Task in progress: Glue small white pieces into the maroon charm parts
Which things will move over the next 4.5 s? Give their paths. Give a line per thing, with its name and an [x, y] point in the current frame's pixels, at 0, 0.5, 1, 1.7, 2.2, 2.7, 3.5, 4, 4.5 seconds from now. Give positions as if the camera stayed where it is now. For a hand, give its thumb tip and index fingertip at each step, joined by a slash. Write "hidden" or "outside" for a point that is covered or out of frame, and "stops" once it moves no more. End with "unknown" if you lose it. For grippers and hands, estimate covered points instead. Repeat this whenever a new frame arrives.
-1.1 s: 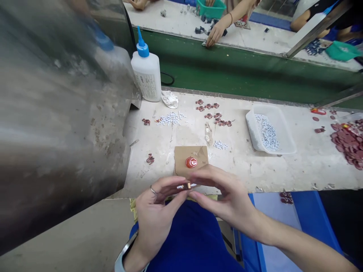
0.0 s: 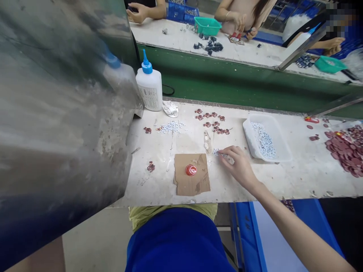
maroon charm part: hidden hidden hidden [161, 191] [166, 190] [169, 188] [173, 186] [183, 189] [183, 190]
small white piece: hidden hidden [211, 156] [214, 167] [212, 169] [203, 169] [197, 169] [190, 187] hidden
right hand: [221, 155]/[218, 153] [215, 159]/[212, 159] [214, 158]/[211, 159] [215, 166]/[214, 167] [215, 167]/[216, 167] [206, 170]/[204, 170] [200, 171]/[195, 171] [194, 189]/[191, 190] [197, 196]/[185, 191]

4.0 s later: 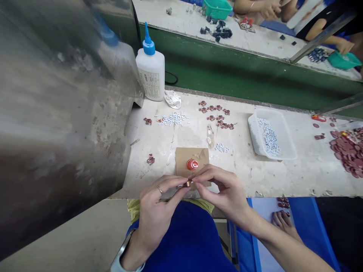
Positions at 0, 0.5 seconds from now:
right hand: [196, 185]/[194, 185] [200, 192]/[187, 187]

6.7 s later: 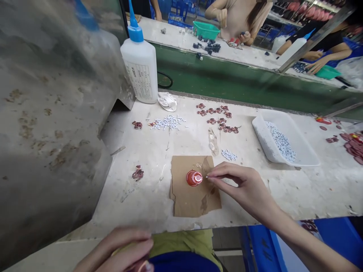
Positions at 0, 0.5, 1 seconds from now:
maroon charm part: hidden [169, 211] [185, 205]
small white piece: [206, 177] [202, 177] [192, 200]
right hand: [211, 177]/[208, 179] [211, 180]/[203, 180] [198, 201]/[193, 204]

